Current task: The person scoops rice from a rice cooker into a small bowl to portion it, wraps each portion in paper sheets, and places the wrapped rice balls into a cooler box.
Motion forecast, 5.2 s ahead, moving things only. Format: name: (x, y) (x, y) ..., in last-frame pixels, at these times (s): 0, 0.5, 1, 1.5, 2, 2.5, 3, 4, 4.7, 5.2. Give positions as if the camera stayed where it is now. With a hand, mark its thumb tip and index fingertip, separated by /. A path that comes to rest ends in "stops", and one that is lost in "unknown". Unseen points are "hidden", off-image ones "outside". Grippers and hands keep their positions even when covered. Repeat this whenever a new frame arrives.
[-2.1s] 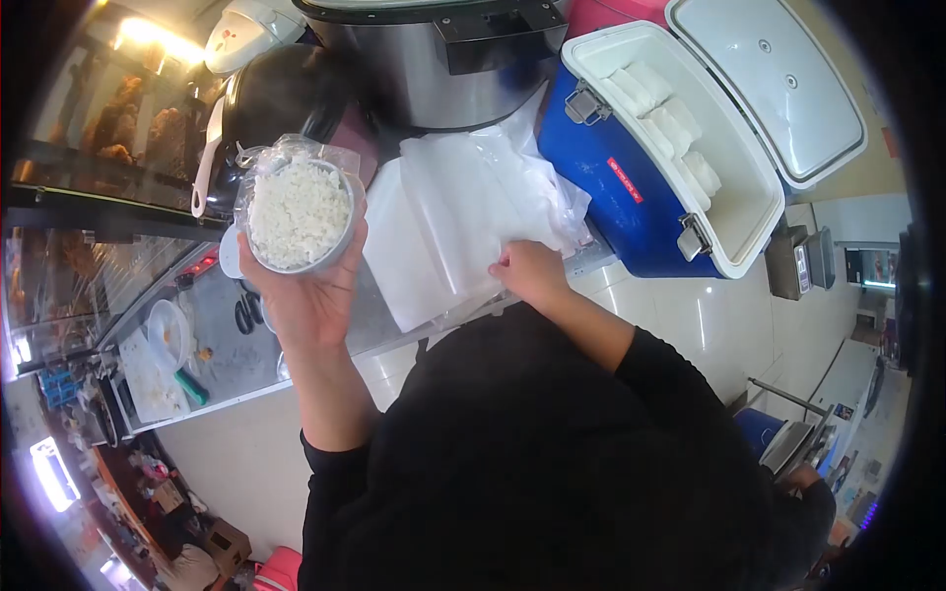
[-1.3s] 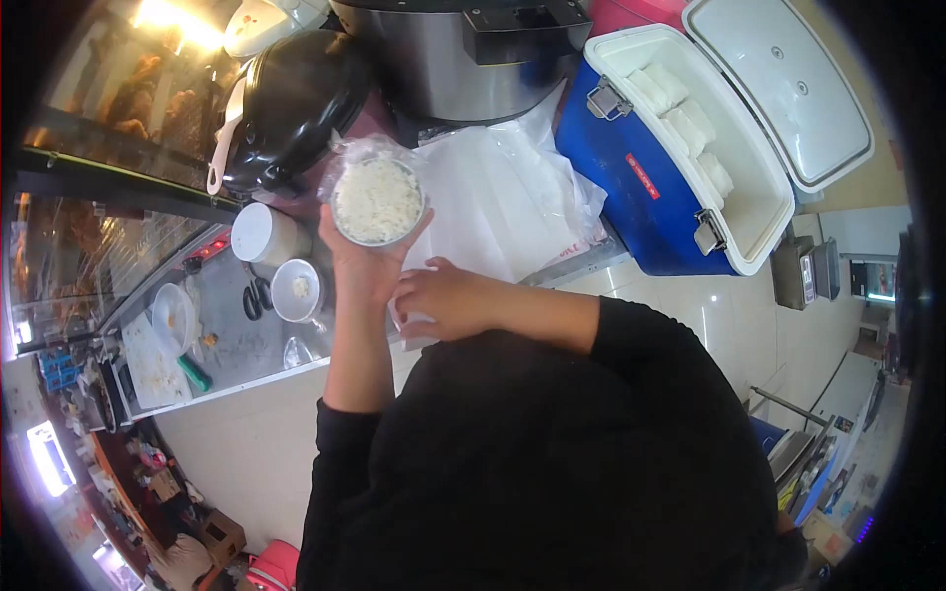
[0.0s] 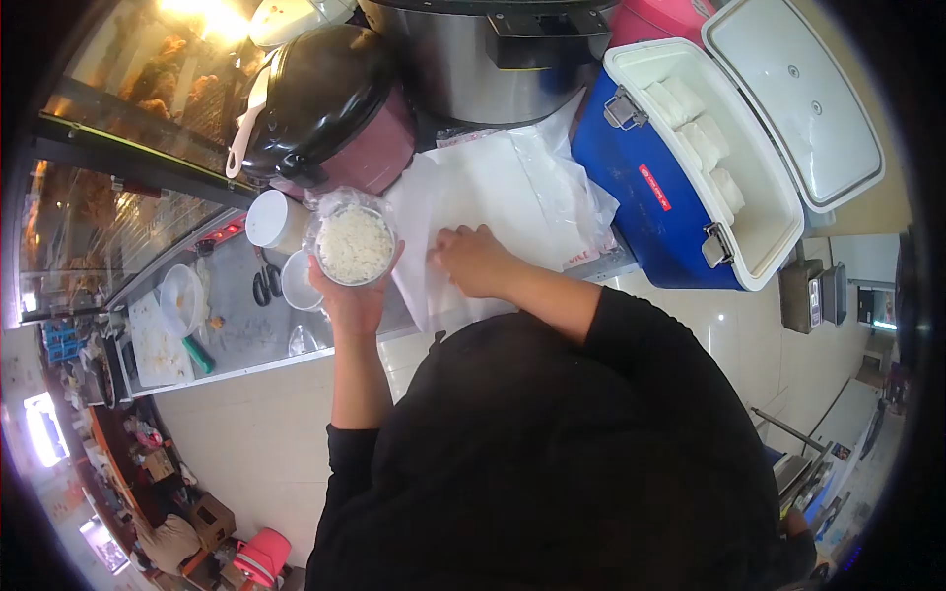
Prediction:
small plastic-lined bowl: (355, 244) (387, 247) (373, 247) (358, 243) (385, 254) (455, 252) (379, 238) (349, 236) stops
white wrapping paper sheet: (429, 236) (462, 234) (481, 223) (457, 246) (459, 239) (438, 237) (453, 246) (478, 245) (469, 237) (466, 222)
left hand: (310, 252)/(345, 217) (341, 251)/(374, 222) (327, 253)/(361, 221) (312, 250)/(346, 216) (349, 259)/(378, 233) (466, 266)/(466, 233) (372, 248)/(355, 234) (438, 305)/(436, 299) (474, 300)/(484, 274) (487, 248)/(462, 207)
right hand: (454, 276)/(439, 256) (484, 233)/(489, 210) (497, 225)/(493, 210) (438, 297)/(428, 244) (487, 240)/(500, 203) (533, 246)/(521, 238) (544, 255)/(526, 251) (536, 237)/(535, 234) (508, 209)/(519, 212) (464, 177)/(467, 153)

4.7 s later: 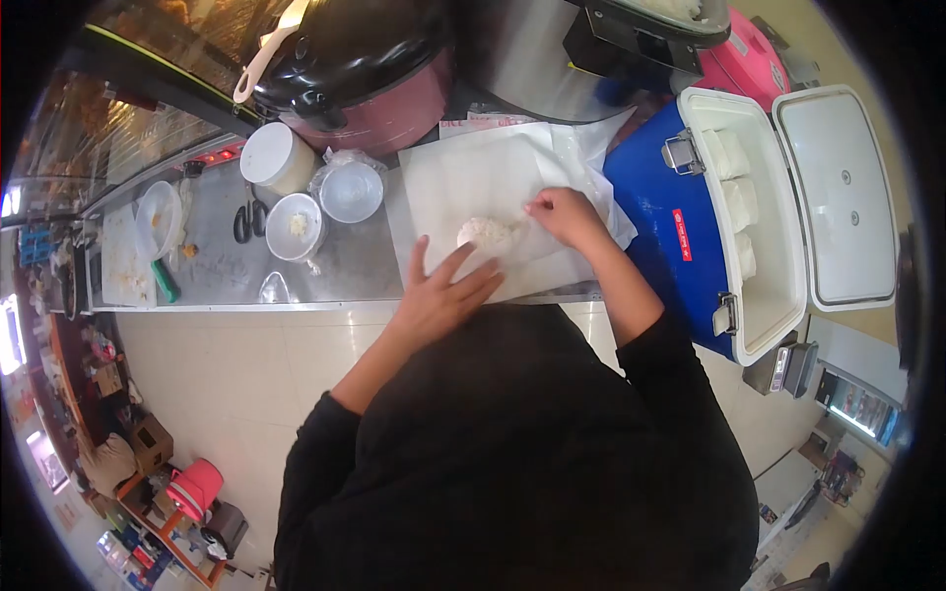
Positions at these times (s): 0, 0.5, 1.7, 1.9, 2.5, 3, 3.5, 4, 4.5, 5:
white wrapping paper sheet: (480, 225) (481, 208) (482, 233) (483, 234) (482, 234) (494, 234) (784, 240) (846, 298) (830, 290) (780, 247)
left hand: (470, 292)/(488, 269) (497, 242)/(484, 192) (449, 271)/(460, 259) (450, 266)/(455, 253) (448, 247)/(447, 238) (466, 187)/(489, 193) (797, 193)/(785, 168) (867, 290)/(882, 247) (725, 296)/(749, 273) (718, 285)/(741, 271)
right hand: (526, 206)/(536, 210) (491, 160)/(501, 136) (533, 246)/(523, 242) (528, 244)/(522, 231) (517, 232)/(509, 222) (521, 239)/(516, 203) (757, 287)/(819, 220) (841, 317)/(852, 278) (823, 304)/(842, 284) (774, 274)/(785, 248)

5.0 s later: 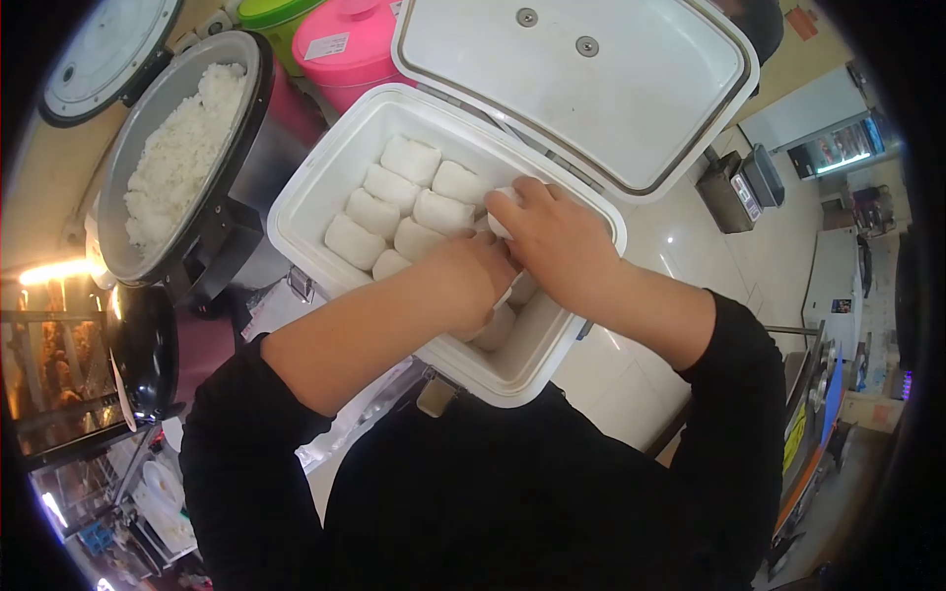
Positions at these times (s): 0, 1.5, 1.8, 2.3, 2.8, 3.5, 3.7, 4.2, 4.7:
small plastic-lined bowl: (227, 423) (227, 423) (226, 423) (227, 415) (239, 431) (176, 421) (158, 394) (90, 246) (82, 243)
white rice paddle: hidden (145, 213) (200, 185) (133, 162) (194, 217) (189, 213) (207, 193) (149, 153) (134, 152)
left hand: (480, 309)/(508, 261) (227, 449)/(218, 451) (217, 431)/(210, 436) (224, 418)/(212, 420) (218, 433)/(224, 423) (143, 445)/(156, 393) (133, 431)/(139, 387) (67, 264)/(75, 242) (58, 270)/(72, 234)
right hand: (526, 244)/(509, 208) (179, 164)/(180, 162) (208, 182)/(208, 165) (152, 144)/(136, 151) (208, 180)/(197, 211) (203, 183)/(198, 212) (219, 180)/(215, 205) (173, 123)/(167, 145) (147, 123)/(140, 138)

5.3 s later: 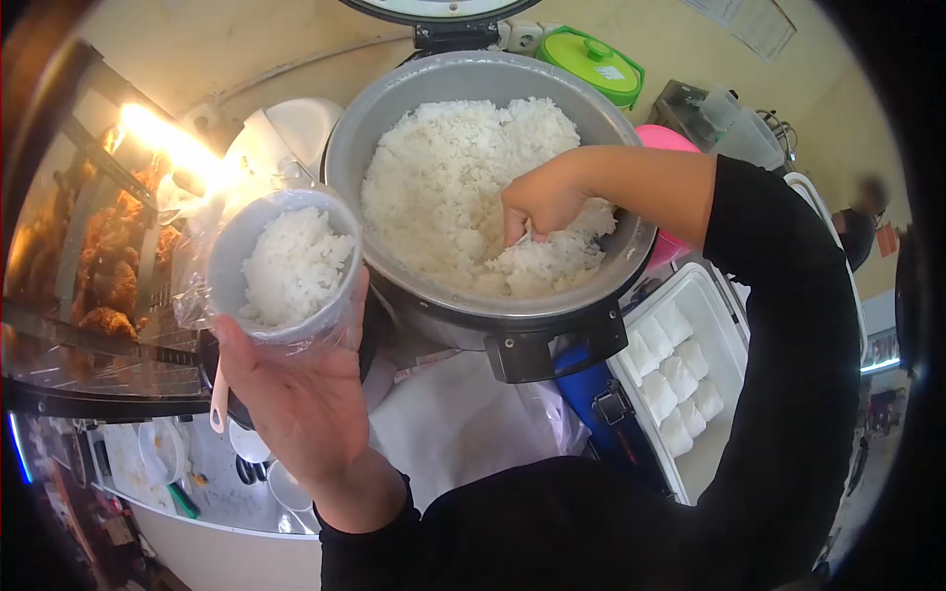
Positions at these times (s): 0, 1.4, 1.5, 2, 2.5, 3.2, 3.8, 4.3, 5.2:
small plastic-lined bowl: (285, 266) (507, 171) (498, 157) (488, 140) (491, 132) (401, 155) (427, 453) (472, 452) (372, 466)
white wrapping paper sheet: (451, 424) (451, 424) (451, 424) (451, 424) (451, 424) (451, 424) (451, 424) (460, 435) (462, 447)
white rice paddle: (517, 245) (541, 131) (536, 103) (543, 121) (524, 136) (538, 132) hidden hidden hidden
left hand: (207, 324)/(242, 246) (470, 145)/(451, 97) (461, 138)/(445, 92) (411, 119)/(450, 91) (428, 96)/(444, 84) (300, 161)/(365, 102) (386, 459)/(416, 424) (479, 471)/(485, 446) (393, 479)/(354, 454)
right hand: (541, 235)/(517, 250) (631, 182)/(558, 143) (622, 153)/(563, 95) (600, 161)/(540, 128) (592, 183)/(529, 143) (599, 166)/(555, 142) (579, 550)/(576, 554) (510, 501)/(503, 489) (505, 493)/(504, 494)

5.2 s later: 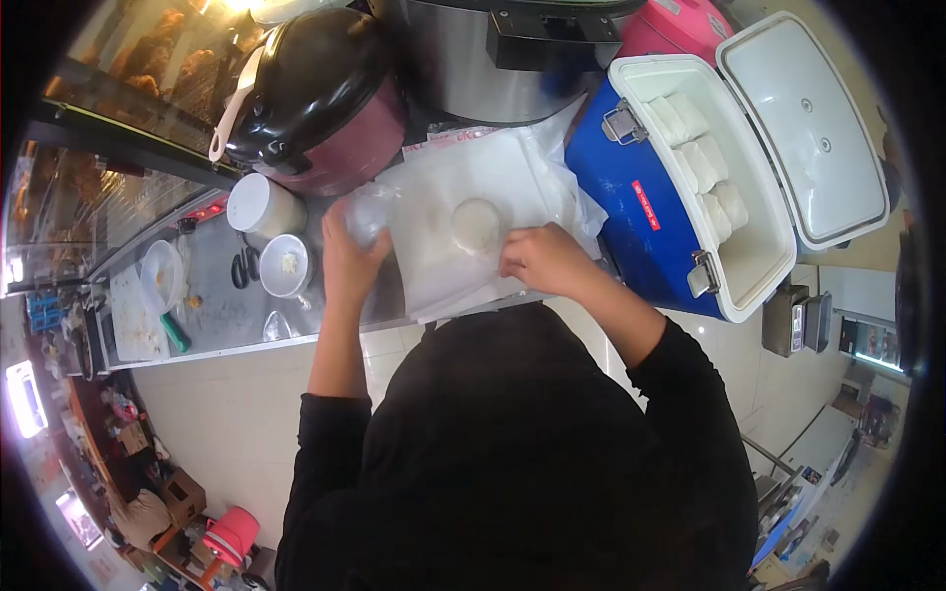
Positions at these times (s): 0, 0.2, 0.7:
small plastic-lined bowl: (367, 219) (356, 221) (347, 225)
left hand: (387, 234)/(348, 199) (377, 225)/(340, 193) (448, 254)/(442, 232)
right hand: (512, 265)/(511, 268) (503, 228)/(500, 229) (499, 219)/(497, 213)

